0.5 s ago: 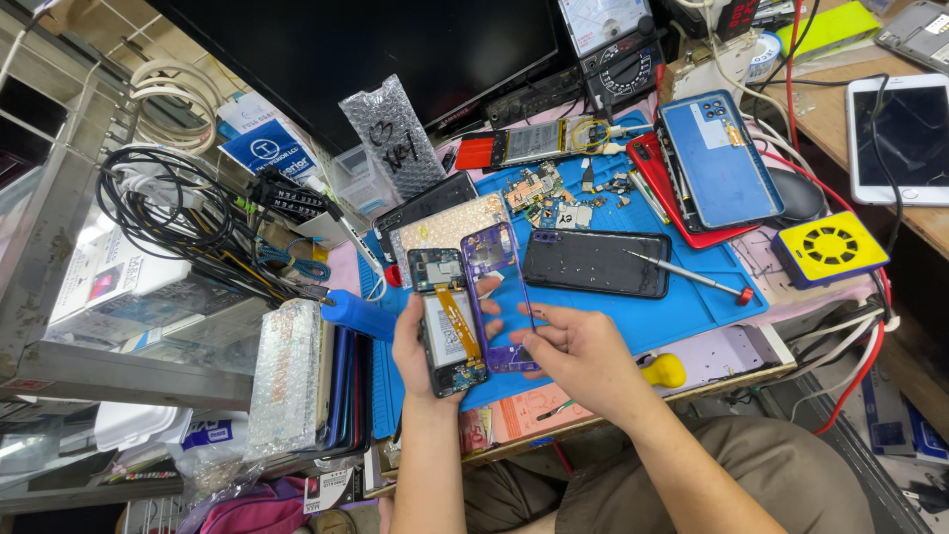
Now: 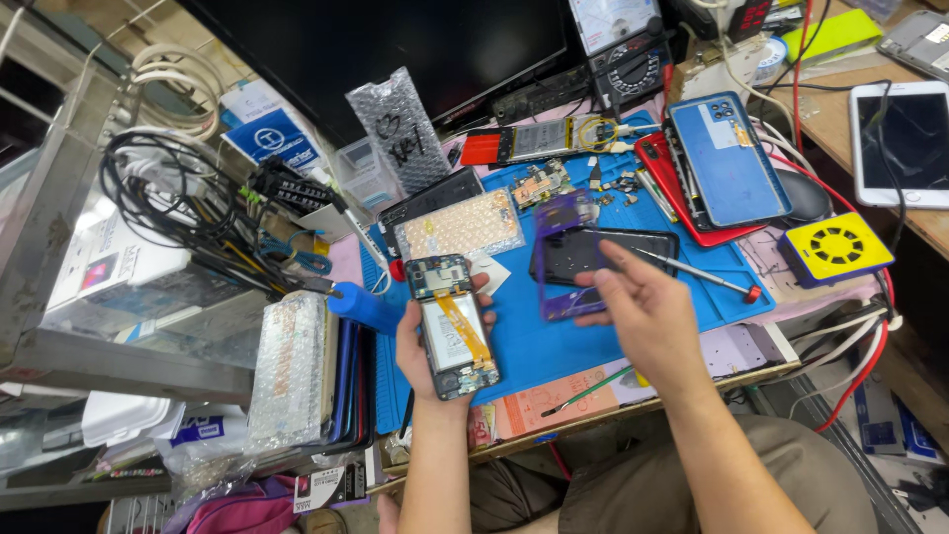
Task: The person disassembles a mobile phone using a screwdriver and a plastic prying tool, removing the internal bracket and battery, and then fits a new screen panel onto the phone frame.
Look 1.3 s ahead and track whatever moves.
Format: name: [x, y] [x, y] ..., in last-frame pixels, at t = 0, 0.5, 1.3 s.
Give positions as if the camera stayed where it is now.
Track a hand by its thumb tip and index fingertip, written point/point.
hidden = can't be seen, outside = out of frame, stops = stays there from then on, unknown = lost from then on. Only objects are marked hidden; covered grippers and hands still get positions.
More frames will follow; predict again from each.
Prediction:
opened phone with exposed battery: [452, 326] [466, 324] [472, 298]
purple phone inner bracket frame: [571, 255] [589, 245] [595, 247]
right hand: [600, 277]/[601, 244] [608, 276]/[616, 253] [537, 348]/[530, 311]

